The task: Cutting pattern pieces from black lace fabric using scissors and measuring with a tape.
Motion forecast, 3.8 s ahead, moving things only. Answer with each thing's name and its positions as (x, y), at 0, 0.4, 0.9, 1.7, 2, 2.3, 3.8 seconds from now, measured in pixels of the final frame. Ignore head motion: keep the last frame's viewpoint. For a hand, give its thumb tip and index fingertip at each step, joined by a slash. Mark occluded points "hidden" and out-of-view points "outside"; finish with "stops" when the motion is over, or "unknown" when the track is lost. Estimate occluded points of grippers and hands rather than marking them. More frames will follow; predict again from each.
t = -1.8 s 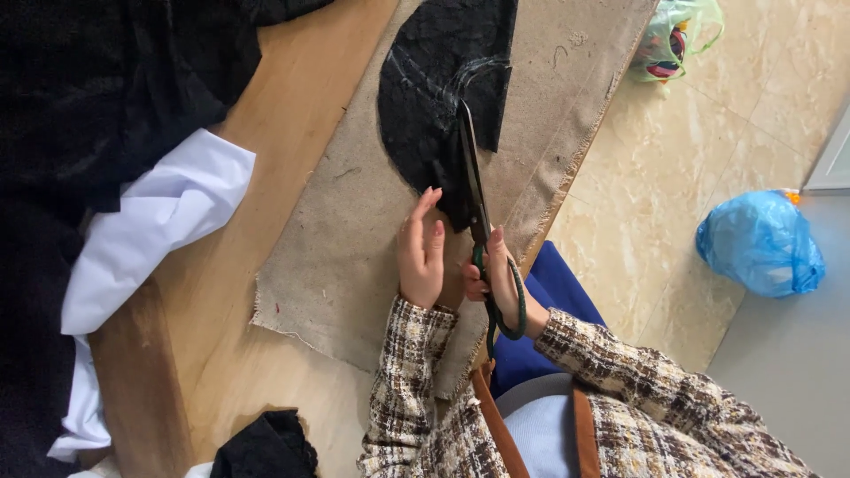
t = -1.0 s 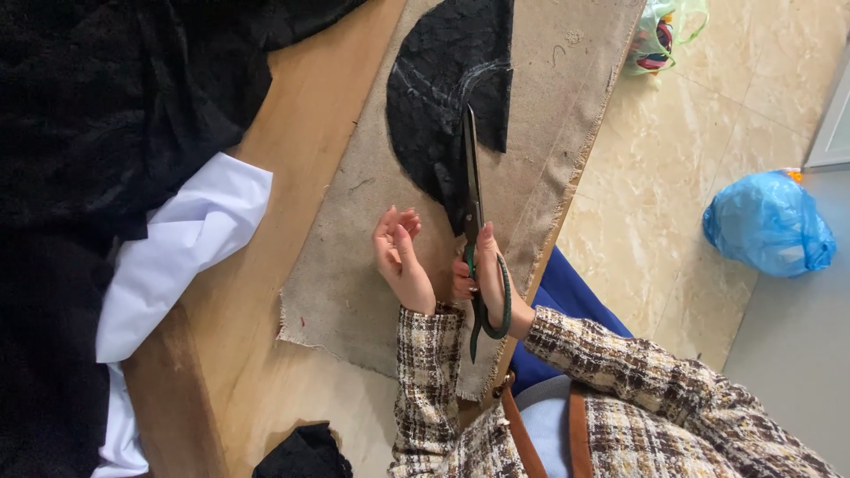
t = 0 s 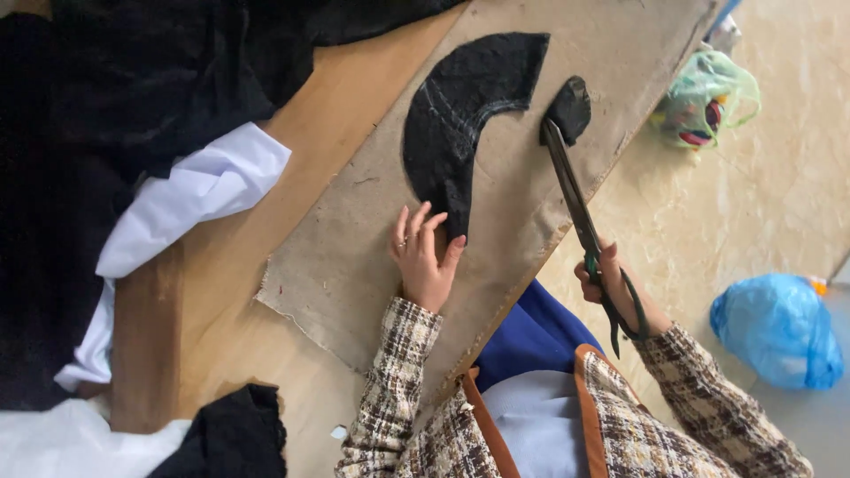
large green-handled tailor scissors: (586, 232) (646, 177) (660, 96) (651, 53) (654, 61) (677, 85) (639, 156)
small black fabric offcut: (568, 109) (595, 88) (581, 17) outside outside outside outside
left hand: (465, 238)/(445, 216) (542, 253)/(524, 226) (558, 215)/(543, 197) (571, 187)/(556, 173) (567, 184)/(551, 170) (575, 189)/(562, 172) (549, 270)/(542, 248)
right hand: (609, 239)/(574, 231) (672, 177)/(634, 176) (698, 94)/(650, 89) (691, 51)/(647, 57) (697, 53)/(648, 61) (736, 73)/(659, 95) (637, 188)/(637, 133)

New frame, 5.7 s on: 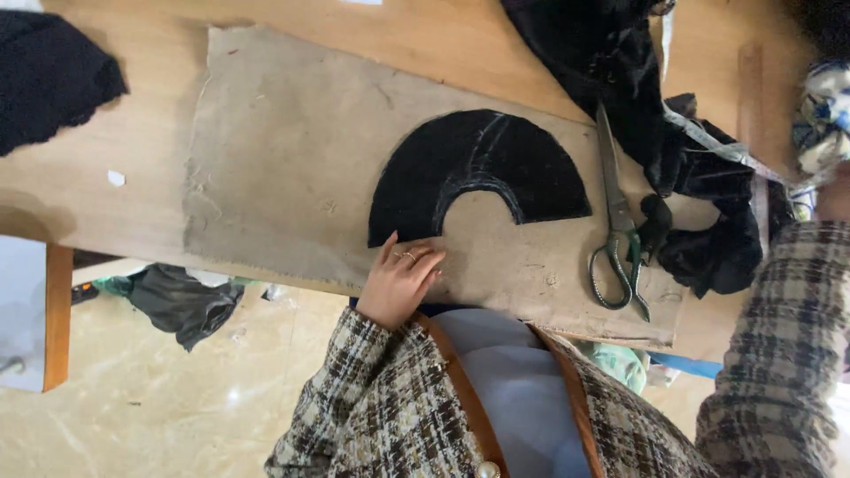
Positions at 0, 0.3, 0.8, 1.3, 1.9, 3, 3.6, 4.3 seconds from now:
white measuring tape: (717, 146) (668, 117) (580, 162) (577, 163) (580, 161) (603, 162) (619, 168) (607, 171)
left hand: (439, 268)/(445, 252) (409, 232)/(409, 221) (418, 224)/(418, 216) (425, 226)/(428, 221) (429, 228)/(428, 222) (450, 197)/(447, 189) (448, 194)/(444, 189) (444, 186)/(442, 185)

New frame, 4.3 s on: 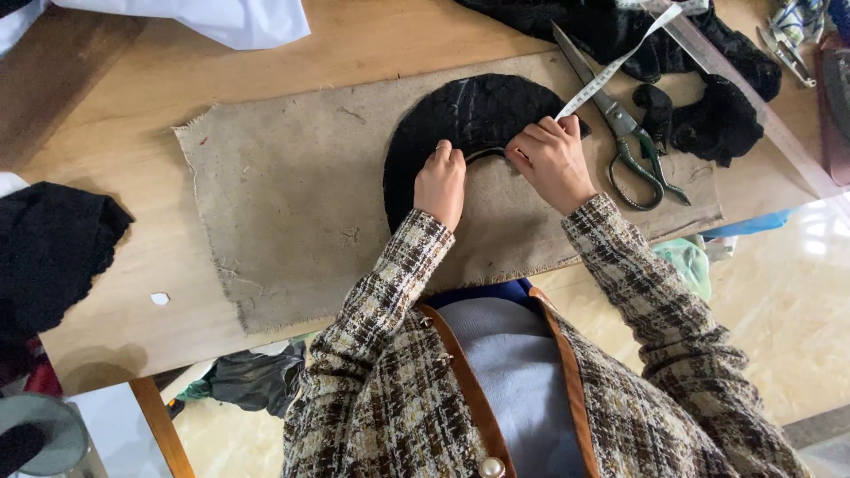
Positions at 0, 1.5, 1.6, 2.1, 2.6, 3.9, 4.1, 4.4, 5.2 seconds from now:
white measuring tape: (604, 76) (608, 112) (608, 113) (608, 113) (613, 93) (710, 9) stops
long clear plastic ruler: (744, 90) (744, 90) (744, 90) (744, 90) (744, 90) (744, 90) outside outside (745, 178)
left hand: (456, 165)/(454, 165) (496, 141)/(496, 144) (496, 141)/(496, 144) (497, 140)/(496, 144) (495, 166)/(498, 137) (497, 226)/(495, 203) (505, 226)/(502, 203) (506, 223)/(505, 204) (424, 229)/(413, 211)
right hand: (506, 155)/(515, 152) (541, 179)/(544, 174) (541, 180)/(544, 174) (539, 182)/(543, 175) (593, 147)/(593, 143) (728, 161)/(750, 133) (743, 156)/(770, 111) (763, 132)/(774, 102) (640, 185)/(661, 138)

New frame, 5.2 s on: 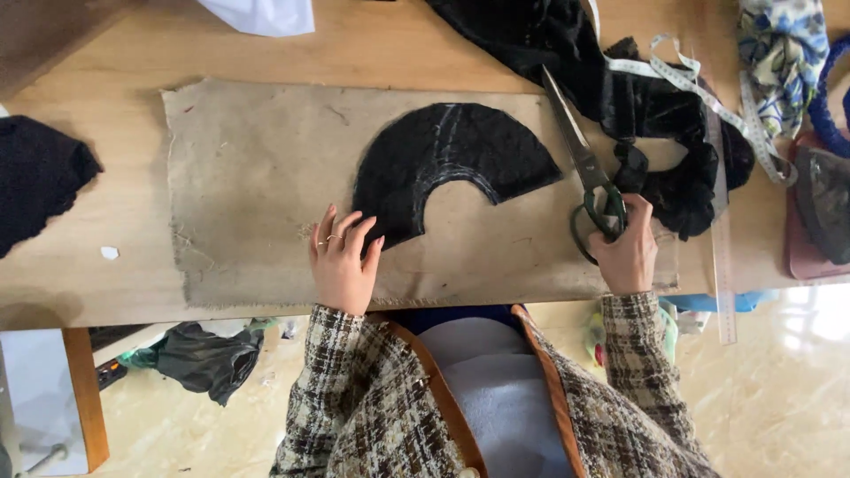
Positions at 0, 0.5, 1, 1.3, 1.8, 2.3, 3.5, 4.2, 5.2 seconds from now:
large green-handled tailor scissors: (590, 170) (576, 284) (427, 294) (415, 290) (418, 273) (415, 248) (427, 227) stops
left hand: (384, 238)/(376, 218) (359, 220)/(360, 194) (445, 184)/(473, 160) (471, 190)/(504, 170) stops
right hand: (601, 238)/(627, 198) (540, 321)/(557, 265) (466, 332)/(397, 301) (435, 323)/(414, 270) (446, 311)/(396, 264) (432, 283)/(414, 229) (439, 255)/(431, 207) stops

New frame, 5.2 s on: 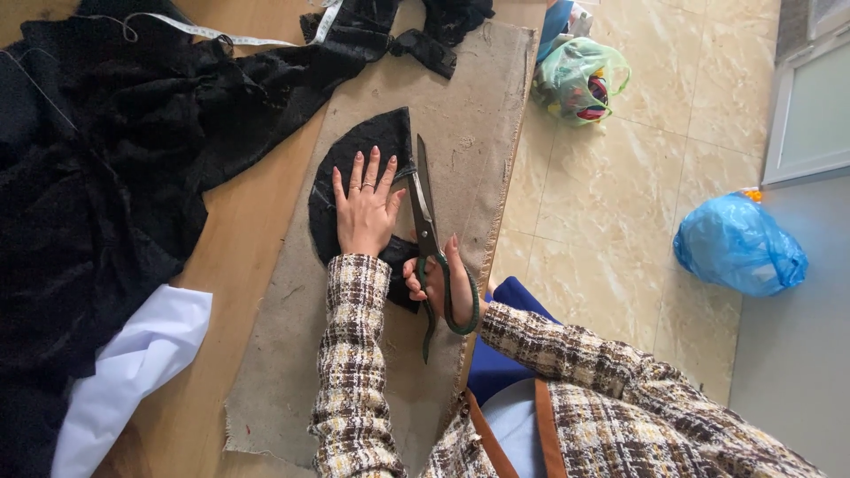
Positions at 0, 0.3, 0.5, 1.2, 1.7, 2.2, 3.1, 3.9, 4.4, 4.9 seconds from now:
large green-handled tailor scissors: (426, 239) (427, 242) (426, 240) (427, 238) (422, 214) (424, 198) (502, 210) (490, 165) (449, 144) (437, 144)
left hand: (404, 190)/(397, 156) (404, 190)/(398, 158) (405, 190)/(398, 158) (406, 191)/(397, 158) (405, 192)/(397, 159) (406, 193)/(397, 159) (399, 194)/(379, 157) (418, 292)/(415, 308) (419, 287)/(391, 301) (417, 302)/(423, 310)
right hand: (454, 236)/(405, 236) (454, 234)/(408, 247) (454, 235)/(408, 234) (451, 232)/(407, 233) (449, 205)/(403, 207) (450, 187)/(403, 195) (537, 206)/(493, 224) (527, 172)/(477, 161) (486, 139)/(438, 147) (480, 134)/(427, 140)

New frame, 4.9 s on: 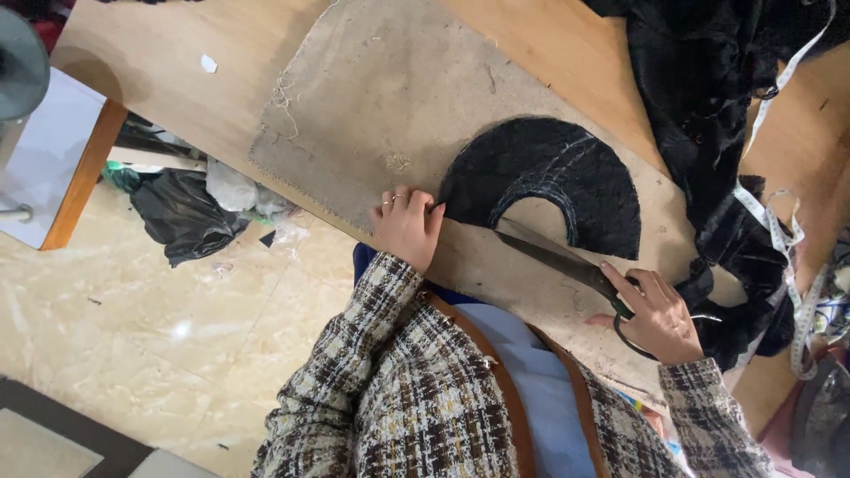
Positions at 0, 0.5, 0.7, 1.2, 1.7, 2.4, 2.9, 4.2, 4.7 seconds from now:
large green-handled tailor scissors: (594, 276) (601, 272) (599, 267) (595, 270) (589, 263) (553, 240) (535, 238) (613, 253) (691, 274)
left hand: (441, 206)/(429, 209) (460, 194)/(469, 162) (481, 201)/(517, 175) (483, 204)/(521, 189) (482, 206)/(519, 189) (485, 205)/(521, 192) (484, 205)/(519, 193) (486, 200)/(514, 182) (510, 213)/(506, 209)
right hand: (588, 321)/(604, 268) (597, 316)/(610, 263) (598, 309)/(610, 258) (595, 312)/(605, 260) (592, 304)/(599, 254) (564, 279)/(556, 230) (548, 279)/(542, 228) (584, 295)/(628, 251) (661, 316)/(708, 282)

